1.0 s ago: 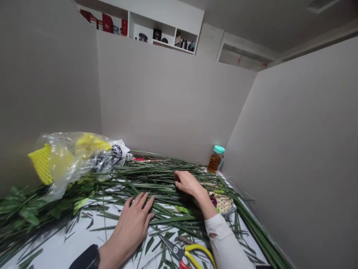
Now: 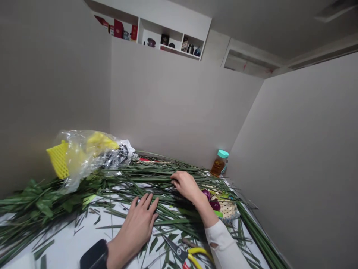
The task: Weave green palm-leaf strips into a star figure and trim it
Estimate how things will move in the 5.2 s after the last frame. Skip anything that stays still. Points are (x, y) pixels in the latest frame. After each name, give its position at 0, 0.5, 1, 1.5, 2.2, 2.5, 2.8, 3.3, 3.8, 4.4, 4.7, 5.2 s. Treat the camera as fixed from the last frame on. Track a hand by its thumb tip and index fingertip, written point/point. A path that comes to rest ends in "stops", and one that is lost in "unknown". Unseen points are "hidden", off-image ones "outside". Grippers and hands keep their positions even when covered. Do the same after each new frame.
long tapered green palm leaf: hidden hidden hidden hidden hidden (174, 166) (160, 173) (156, 169) (198, 162) (133, 151) (144, 166) (168, 175)
thin green palm-leaf strips: (172, 180) (194, 168) (184, 165) (185, 176) hidden hidden hidden hidden hidden hidden hidden hidden
right hand: (170, 185)/(170, 180) (188, 171)/(188, 166) (191, 171)/(193, 176) (182, 180)/(182, 176) (174, 184)/(175, 178) (181, 177)/(182, 173) (180, 178)/(181, 175) (176, 173)/(177, 172) (190, 162)/(191, 155) (213, 148)/(213, 143) (171, 168)/(170, 160) (165, 171)/(168, 178)

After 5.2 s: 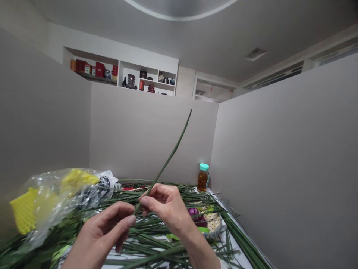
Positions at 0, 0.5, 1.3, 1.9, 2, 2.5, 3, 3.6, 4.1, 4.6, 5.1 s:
long tapered green palm leaf: (143, 200) (141, 200) (140, 205) (140, 209) (136, 210) (133, 210) (134, 212) (142, 218) (158, 225) (161, 225) (164, 207)
left hand: (137, 202)/(138, 200) (138, 209)/(136, 209) (141, 212)/(141, 222) (143, 211)/(143, 220) (139, 208)/(139, 219) (133, 207)/(132, 219) (137, 213)/(132, 231) (143, 217)/(136, 238) (156, 229)/(149, 255) (158, 231)/(152, 249) (169, 205)/(163, 219)
right hand: (136, 198)/(142, 203) (132, 201)/(144, 201) (126, 213)/(141, 211) (132, 206)/(141, 209) (126, 215)/(138, 210) (132, 210)/(130, 210) (138, 198)/(133, 206) (146, 183)/(145, 190) (172, 168)/(170, 169) (179, 165)/(178, 170) (175, 171)/(178, 179)

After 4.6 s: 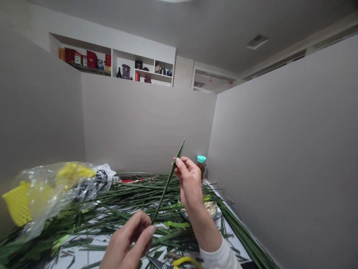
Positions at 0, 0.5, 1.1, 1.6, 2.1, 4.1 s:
long tapered green palm leaf: (156, 214) (158, 197) (174, 181) (181, 187) (169, 189) (162, 193)
left hand: (153, 219)/(148, 236) (163, 194)/(158, 208) (180, 168)/(180, 183) (187, 184)/(178, 204) (171, 187)/(166, 207) (164, 193)/(160, 214)
right hand: (174, 156)/(173, 161) (169, 162)/(173, 169) (183, 157)/(185, 166) (192, 151)/(188, 159) (174, 157)/(174, 163) (193, 147)/(185, 157)

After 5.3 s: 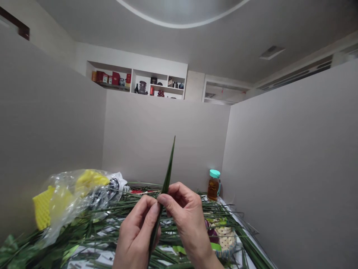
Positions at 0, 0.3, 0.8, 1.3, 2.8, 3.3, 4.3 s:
long tapered green palm leaf: (161, 208) (159, 205) (156, 209) (154, 211) (157, 212) (154, 212) (151, 211)
left hand: (160, 199)/(159, 219) (159, 199)/(159, 210) (157, 196)/(155, 215) (159, 194)/(155, 206) (161, 194)/(155, 196) (159, 191)/(149, 196) (149, 186)/(146, 194)
right hand: (158, 196)/(164, 202) (159, 194)/(163, 199) (163, 192)/(166, 180) (160, 204)/(159, 188) (145, 203)/(158, 194) (153, 196)/(155, 200) (154, 197)/(149, 197)

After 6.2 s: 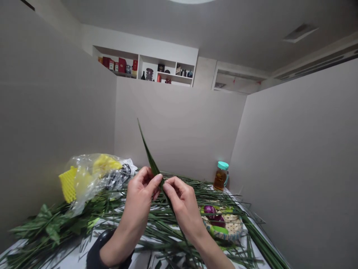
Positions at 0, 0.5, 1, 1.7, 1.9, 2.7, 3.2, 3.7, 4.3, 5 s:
long tapered green palm leaf: (165, 191) (162, 193) (167, 196) (169, 191) (169, 191) (169, 190) (167, 190) (162, 188) (163, 188) (170, 184)
left hand: (163, 170)/(162, 175) (159, 166)/(159, 168) (167, 172)/(167, 174) (168, 174)/(167, 170) (166, 171)/(167, 169) (171, 174)/(170, 176) (166, 172)/(166, 175) (155, 164)/(154, 164) (150, 160)/(150, 160) (173, 174)/(174, 182)
right hand: (165, 182)/(160, 194) (165, 191)/(163, 199) (161, 183)/(162, 194) (168, 182)/(168, 173) (170, 183)/(168, 175) (164, 183)/(168, 175) (167, 184)/(163, 179) (165, 187)/(161, 185) (166, 190)/(163, 185) (171, 180)/(174, 179)

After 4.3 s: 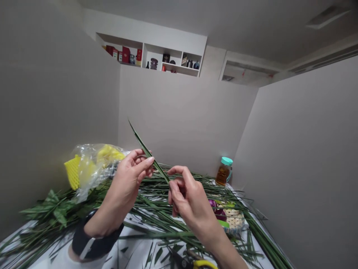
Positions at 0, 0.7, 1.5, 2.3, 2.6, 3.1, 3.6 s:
long tapered green palm leaf: (167, 180) (173, 176) (162, 175) (147, 173) (146, 179) (154, 173) (181, 179)
left hand: (154, 151)/(154, 151) (177, 166)/(178, 174) (155, 153)/(152, 160) (125, 140)/(127, 142) (145, 160)/(142, 170) (160, 168)/(163, 169) (188, 181)/(181, 190)
right hand: (169, 182)/(166, 176) (175, 172)/(178, 171) (169, 182)/(169, 180) (175, 198)/(170, 203) (175, 199)/(170, 210) (168, 206)/(175, 220) (185, 172)/(186, 180)

